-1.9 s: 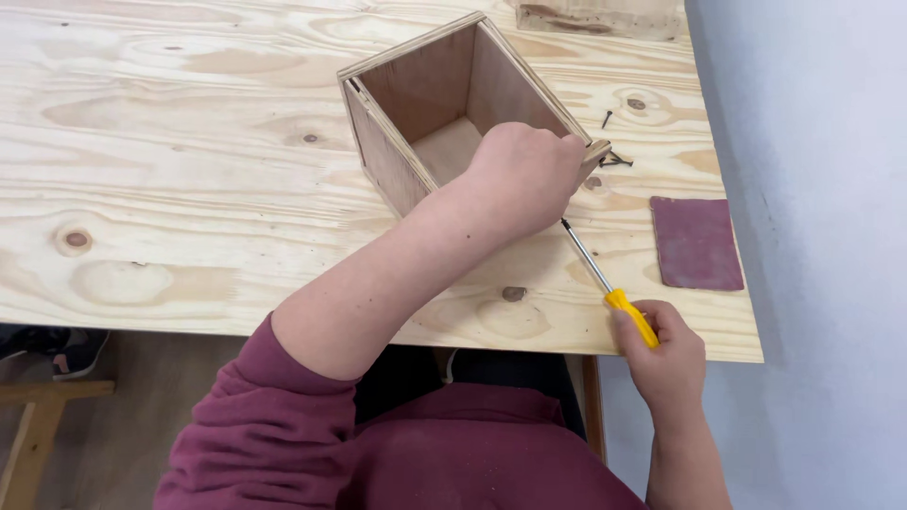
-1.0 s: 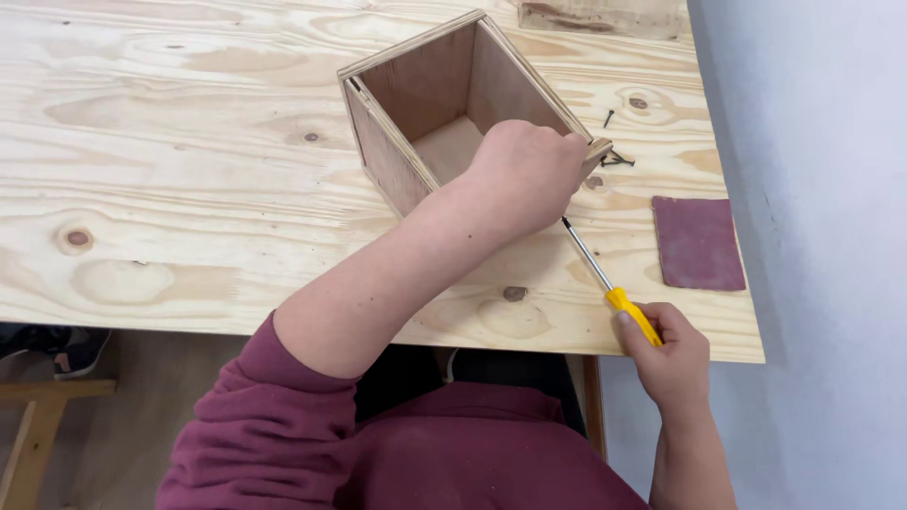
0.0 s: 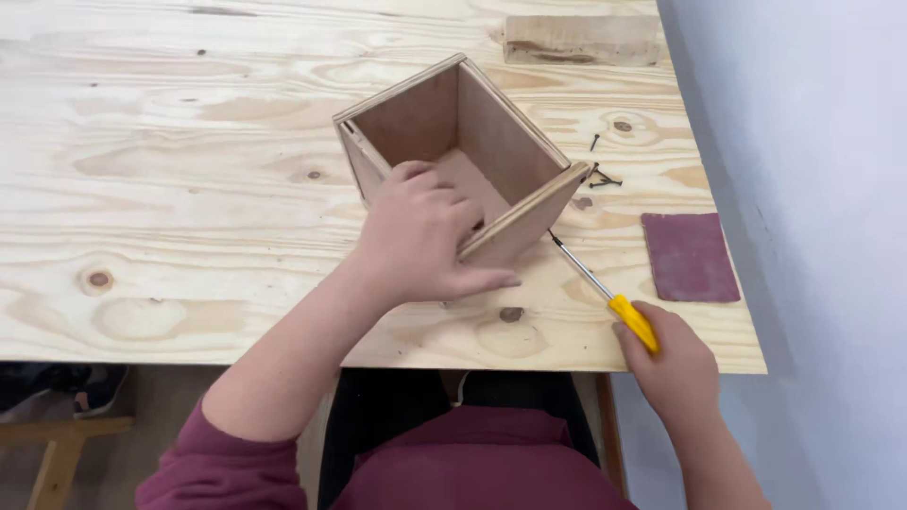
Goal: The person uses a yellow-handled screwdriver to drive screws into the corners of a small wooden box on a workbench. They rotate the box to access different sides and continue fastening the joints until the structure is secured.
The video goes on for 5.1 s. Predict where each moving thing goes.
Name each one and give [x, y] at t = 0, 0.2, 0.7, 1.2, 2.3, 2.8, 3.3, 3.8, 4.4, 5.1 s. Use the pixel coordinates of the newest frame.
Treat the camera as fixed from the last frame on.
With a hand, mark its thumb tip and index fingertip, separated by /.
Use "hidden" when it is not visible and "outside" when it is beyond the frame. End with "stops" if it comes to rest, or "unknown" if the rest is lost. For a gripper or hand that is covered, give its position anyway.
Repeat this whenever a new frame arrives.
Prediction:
small open plywood box: [456, 163] [456, 162] [440, 163] [431, 167] [426, 169] [424, 166] stops
yellow-handled screwdriver: [612, 300] [614, 287] [613, 267] [606, 273] [608, 260] [599, 262] [601, 260] [602, 247] [597, 266] [606, 253]
left hand: [515, 276]/[470, 226] [512, 251]/[462, 245] [495, 236]/[466, 243] [491, 235]/[466, 241] stops
right hand: [621, 325]/[637, 305] [616, 311]/[637, 295] [616, 286]/[632, 278] [601, 280]/[613, 284] [597, 275]/[622, 261] [592, 259]/[599, 275] [580, 268]/[589, 258] [589, 249]/[589, 242] [569, 249]/[571, 248] [566, 239]/[569, 239]

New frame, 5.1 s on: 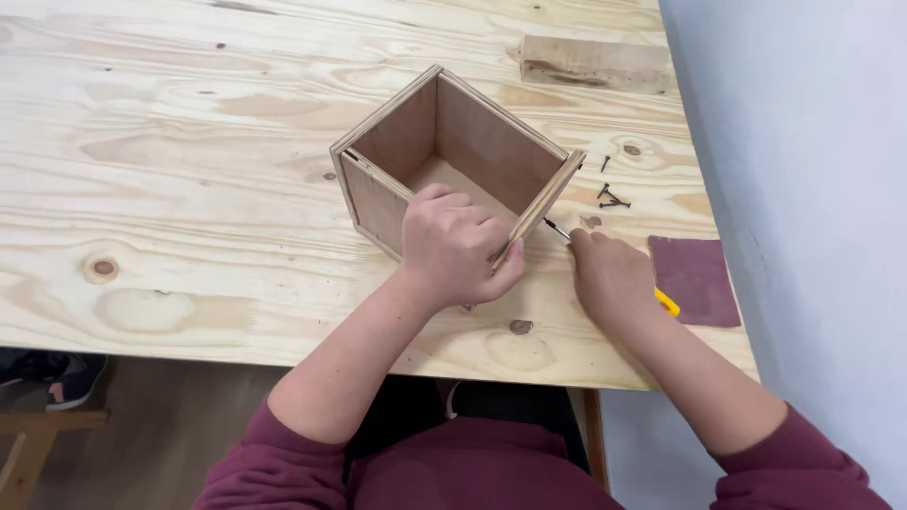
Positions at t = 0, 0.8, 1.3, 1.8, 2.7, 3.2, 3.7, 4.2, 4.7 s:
yellow-handled screwdriver: [615, 271] [602, 270] [607, 267] [594, 269] [592, 263] [602, 264] [609, 255] [610, 261] [605, 266]
right hand: [576, 254]/[578, 255] [557, 230]/[562, 232] [549, 231]/[561, 233] [542, 235]/[552, 230] [543, 228]/[546, 228] [615, 286]/[626, 267] [629, 266]/[626, 256] [611, 280]/[627, 265] [614, 269]/[607, 282]

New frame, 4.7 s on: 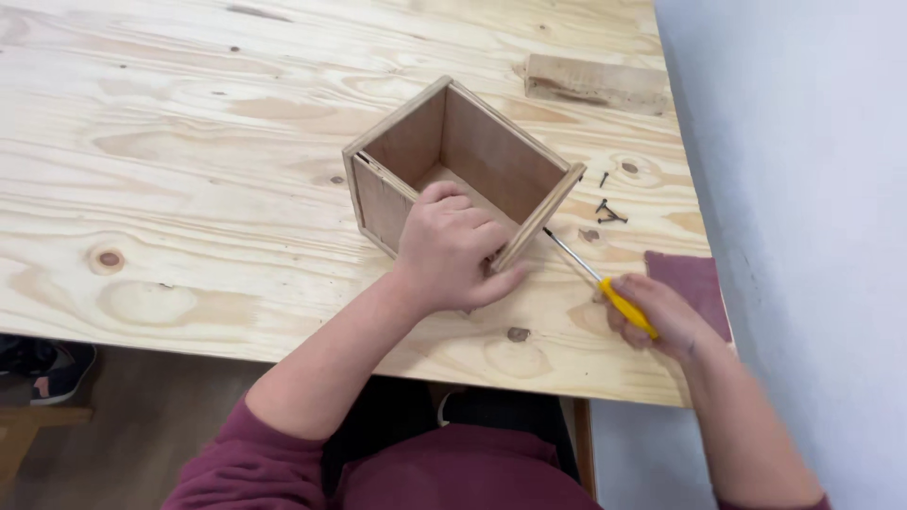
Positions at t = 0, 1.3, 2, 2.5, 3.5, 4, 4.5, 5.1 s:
small open plywood box: [456, 180] [477, 174] [466, 183] [477, 184] [452, 176] [448, 175] [448, 179] [441, 180]
yellow-handled screwdriver: [604, 283] [652, 321] [585, 317] stops
black screw: hidden hidden hidden hidden [537, 281] [493, 290] [481, 298] [502, 173]
left hand: [526, 266]/[492, 247] [425, 240]/[400, 172] [540, 235]/[495, 231] [459, 271]/[453, 214] [498, 275]/[469, 222] [438, 284]/[468, 211] [464, 280]/[469, 206] [434, 296]/[410, 260]
right hand: [612, 286]/[605, 299] [632, 336]/[649, 328] [598, 279]/[601, 259] [601, 229]/[597, 228] [548, 282]/[556, 272] [498, 299]/[502, 288] [491, 300]/[489, 292] [524, 172]/[526, 171]

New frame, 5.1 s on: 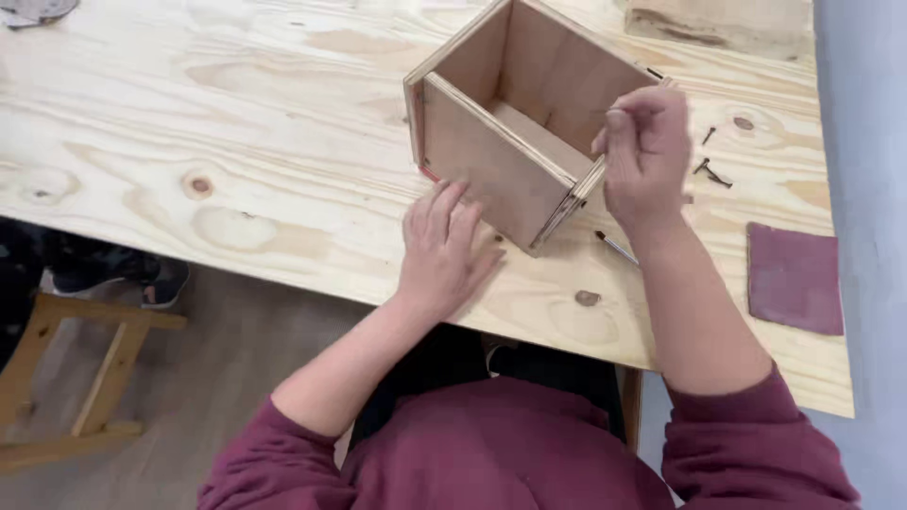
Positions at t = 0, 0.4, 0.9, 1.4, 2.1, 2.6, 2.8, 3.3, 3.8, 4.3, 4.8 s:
small open plywood box: [527, 119] [527, 119] [535, 119] [539, 117] [535, 117] [533, 119] [534, 117] [533, 117] [534, 114] [539, 113] [546, 112]
yellow-handled screwdriver: [635, 262] [635, 262] [635, 262] [635, 262] [635, 262] [635, 262] [635, 262] [635, 262] [635, 262] [669, 293] [648, 308]
black screw: [601, 113] [602, 117] [604, 113] [611, 117] [559, 249] [558, 251] [569, 243] stops
left hand: [504, 248]/[484, 208] [516, 252]/[501, 211] [507, 232]/[553, 168] [511, 228]/[551, 167] [507, 227]/[549, 169] [504, 230]/[550, 171] [502, 230]/[551, 169] [505, 229]/[550, 169] [504, 230]/[547, 169] [537, 238]/[559, 160] [551, 233]/[559, 158]
right hand: [629, 112]/[630, 111] [622, 117]/[626, 118] [625, 115]/[625, 114] [634, 122]/[636, 119] [561, 262]/[562, 252] [564, 260]/[563, 254] [575, 256]/[577, 250] [569, 246]/[571, 237] [591, 271]/[638, 225] [684, 327]/[706, 300] [670, 340]/[688, 310]

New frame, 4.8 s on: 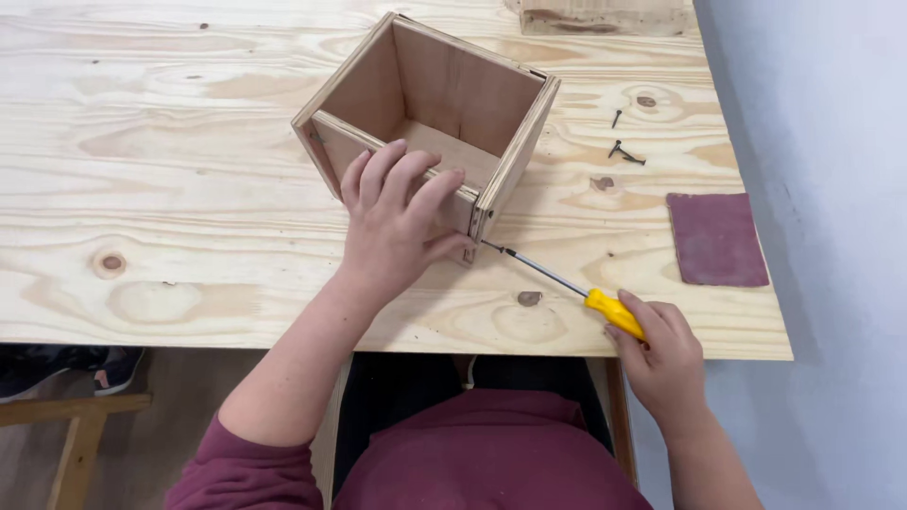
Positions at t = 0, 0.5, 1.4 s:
left hand: [474, 245]/[460, 172] [472, 244]/[460, 172] [436, 234]/[451, 177]
right hand: [614, 324]/[624, 292] [611, 328]/[621, 294] [652, 315]/[637, 311]

